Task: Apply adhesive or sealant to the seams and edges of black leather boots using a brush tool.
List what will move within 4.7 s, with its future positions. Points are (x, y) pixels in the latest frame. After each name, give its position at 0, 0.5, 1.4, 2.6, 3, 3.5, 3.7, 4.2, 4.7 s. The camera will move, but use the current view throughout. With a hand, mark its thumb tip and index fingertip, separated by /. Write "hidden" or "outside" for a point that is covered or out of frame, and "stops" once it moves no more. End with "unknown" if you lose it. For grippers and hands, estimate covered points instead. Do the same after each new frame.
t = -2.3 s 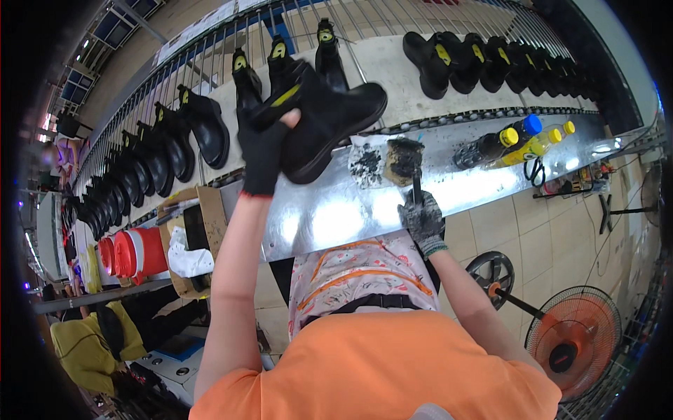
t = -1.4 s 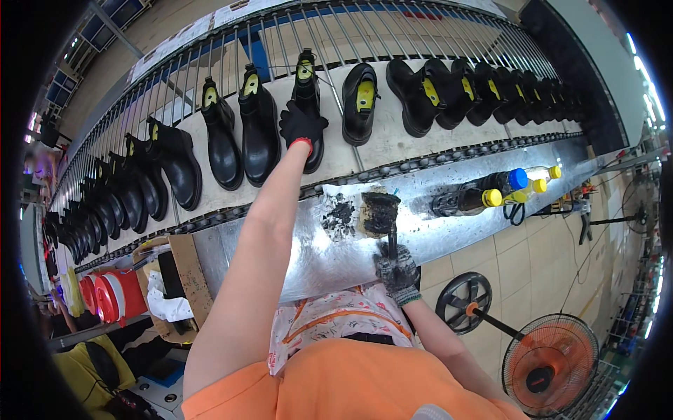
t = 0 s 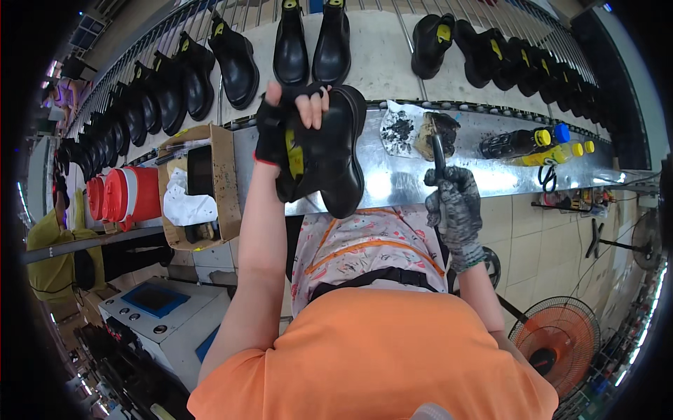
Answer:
black leather ankle boot: (328, 147) (331, 144) (324, 142) (292, 144) (293, 144) (305, 140) (309, 135) (311, 145) (319, 165)
black-tipped brush tool: (439, 157) (401, 127) (389, 130) (357, 171) (374, 179) (389, 184) (395, 181) (406, 179) (404, 173)
left hand: (275, 78)/(307, 123) (265, 93)/(308, 138) (254, 89)/(299, 132) (210, 105)/(248, 122) (208, 104)/(245, 115) (210, 95)/(249, 100) (229, 89)/(255, 83) (258, 107)/(242, 105) (288, 163)/(244, 154)
right hand: (442, 185)/(445, 171) (441, 177)/(419, 141) (426, 186)/(402, 147) (380, 191)/(361, 176) (392, 193)/(378, 183) (425, 173)/(396, 179) (440, 162)/(398, 176) (448, 164)/(409, 171) (438, 162)/(407, 166)

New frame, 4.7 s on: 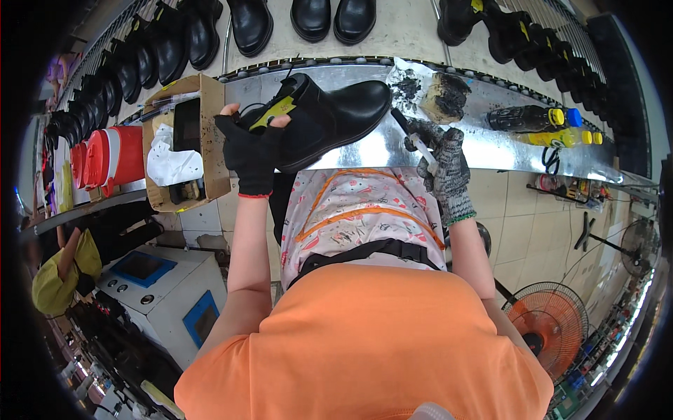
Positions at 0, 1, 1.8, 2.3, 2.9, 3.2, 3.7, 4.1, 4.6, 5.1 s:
black leather ankle boot: (321, 118) (350, 134) (368, 121) (365, 95) (424, 3) (431, 8) stops
black leather ankle boot: (354, 19) (354, 19) (354, 19) (354, 19) (354, 19) outside (374, 7) (340, 91) (321, 121) (315, 106)
black-tipped brush tool: (412, 134) (411, 169) (444, 197) (477, 147) (436, 133) (436, 145) (446, 145) (449, 131) (446, 135) (454, 131)
left hand: (286, 114)/(237, 104) (336, 175)/(325, 150) (349, 142)/(357, 138) (344, 116)/(341, 100) outside outside (390, 4)/outside (349, 94)/(330, 72) (343, 19)/(362, 36) (255, 49)/(329, 84)
right hand: (452, 126)/(415, 127) (422, 186)/(410, 164) (467, 245)/(446, 206) (460, 172)/(475, 151) (428, 145)/(431, 136) (420, 154)/(426, 146) (428, 153)/(434, 144) (432, 146)/(436, 137) (442, 148)/(455, 129) (454, 151)/(466, 133)

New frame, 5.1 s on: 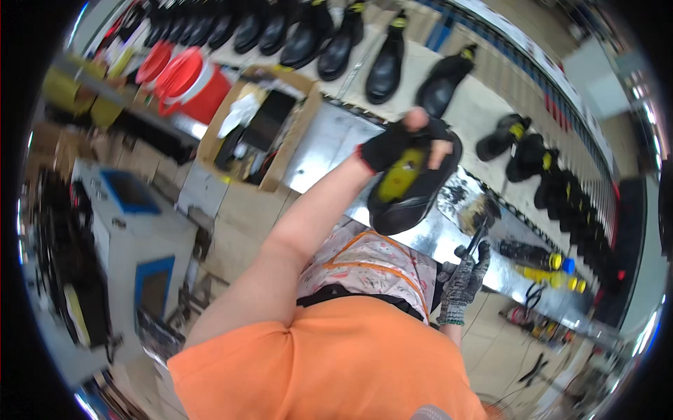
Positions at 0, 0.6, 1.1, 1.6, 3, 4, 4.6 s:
black leather ankle boot: (415, 178) (424, 184) (431, 197) (426, 192) (381, 149) (401, 180) (402, 192)
black-tipped brush tool: (475, 240) (486, 237) (485, 223) (490, 221) (432, 228) (450, 225) (433, 233)
left hand: (411, 115)/(426, 167) (374, 137)/(413, 181) (399, 155)/(423, 197) (389, 141)/(416, 187) (332, 61)/(368, 84) (389, 176)/(364, 145) (372, 215)/(367, 178)
right hand: (469, 255)/(482, 246) (484, 263)/(490, 242) (488, 274)/(488, 242) (485, 269)/(490, 236) (460, 231)/(434, 225) (461, 231)/(452, 219) (438, 236)/(433, 227)

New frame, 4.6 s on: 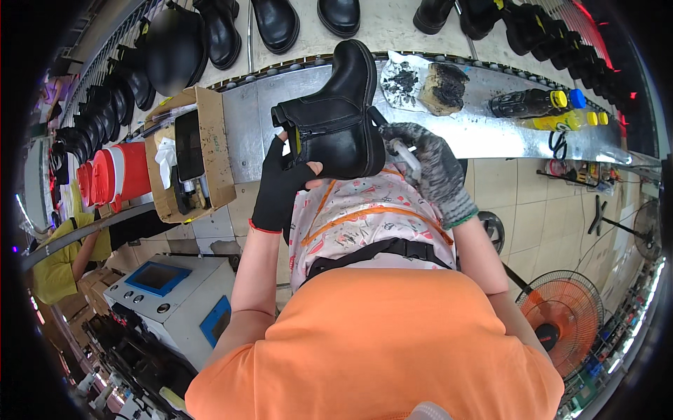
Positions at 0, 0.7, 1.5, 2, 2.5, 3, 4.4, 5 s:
black leather ankle boot: (342, 118) (351, 116) (343, 102) outside outside stops
black-tipped brush tool: (394, 142) (415, 162) (479, 131) (448, 125) (448, 128) (451, 115) stops
left hand: (316, 164)/(293, 131) (347, 168)/(332, 139) (337, 144)/(337, 122) outside outside (172, 245)/(182, 242) (194, 148)/(180, 147) (188, 148)/(174, 150)
right hand: (401, 143)/(392, 134) (442, 186)/(428, 177) (472, 166)/(487, 129) (438, 134)/(442, 123) (443, 137)/(442, 127) (440, 139)/(442, 122) (444, 133)/(446, 125) (444, 133)/(443, 126)

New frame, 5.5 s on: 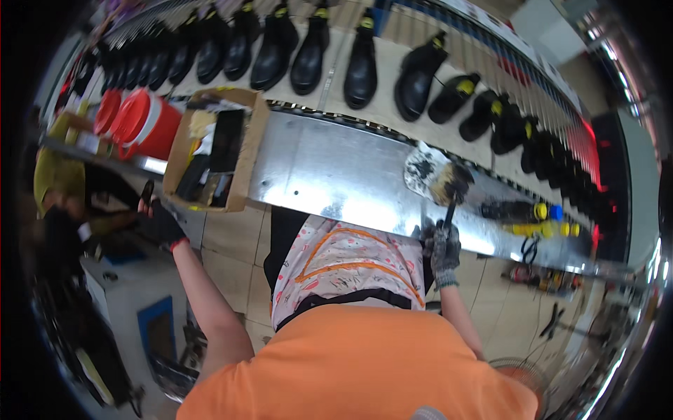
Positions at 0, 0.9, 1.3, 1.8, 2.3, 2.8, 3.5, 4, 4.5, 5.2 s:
black leather ankle boot: (420, 78) (420, 78) (420, 78) (420, 78) (420, 78) (420, 78) (420, 78) (427, 88) (370, 130) (341, 172)
black-tipped brush tool: (449, 215) (439, 210) (434, 216) (393, 214) (386, 220) (455, 214) (453, 221) (441, 241) (450, 227) (450, 223)
stained white cloth: (151, 208) (127, 177) (178, 164) (387, 165) (378, 179) (234, 168) (223, 187) stops
left hand: (152, 194)/(144, 197) (133, 198)/(114, 212) (181, 179)/(183, 167) (374, 190)/(381, 181) (366, 191)/(369, 182) (230, 181)/(226, 170) (416, 91)/(404, 60) (441, 92)/(423, 65) (376, 125)/(376, 116) (355, 82)/(371, 112)
right hand: (438, 230)/(439, 226) (429, 228)/(427, 219) (427, 233)/(419, 226) (395, 237)/(394, 227) (393, 244)/(383, 241) (452, 229)/(444, 224) (445, 231)/(443, 226) (431, 244)/(432, 235) (444, 233)/(438, 226) (448, 237)/(462, 224)

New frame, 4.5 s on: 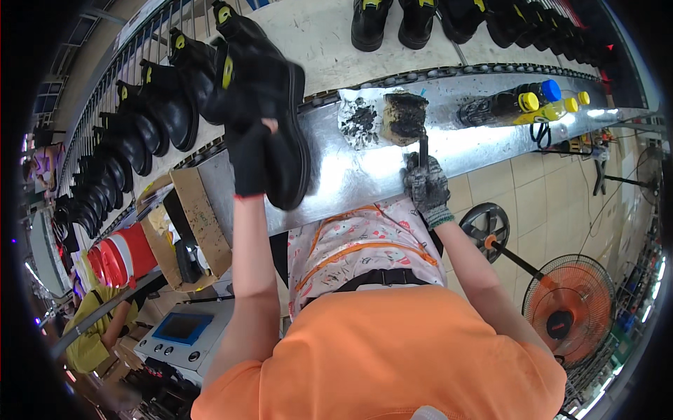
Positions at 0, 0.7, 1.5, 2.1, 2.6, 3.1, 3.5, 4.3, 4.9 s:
black leather ankle boot: (271, 126) (273, 184) (262, 196) (265, 194) (259, 187) (251, 172) (245, 172) (249, 167) (263, 150)
black-tipped brush tool: (423, 153) (412, 159) (349, 150) (332, 153) (313, 155) (287, 155) (296, 175) (333, 190) (363, 183)
left hand: (268, 122)/(263, 113) (218, 106)/(258, 112) (173, 160)/(245, 180) (172, 163)/(247, 186) (170, 142)/(236, 168) (161, 143)/(208, 158) (158, 151)/(198, 163) (156, 158)/(191, 159) (165, 125)/(206, 118)
right hand: (419, 164)/(410, 159) (415, 178)/(428, 151) (392, 199)/(367, 165) (384, 201)/(358, 176) (352, 211)/(325, 167) (325, 197)/(296, 168) (325, 194)/(293, 180) (355, 201)/(340, 192) (389, 167)/(363, 175)

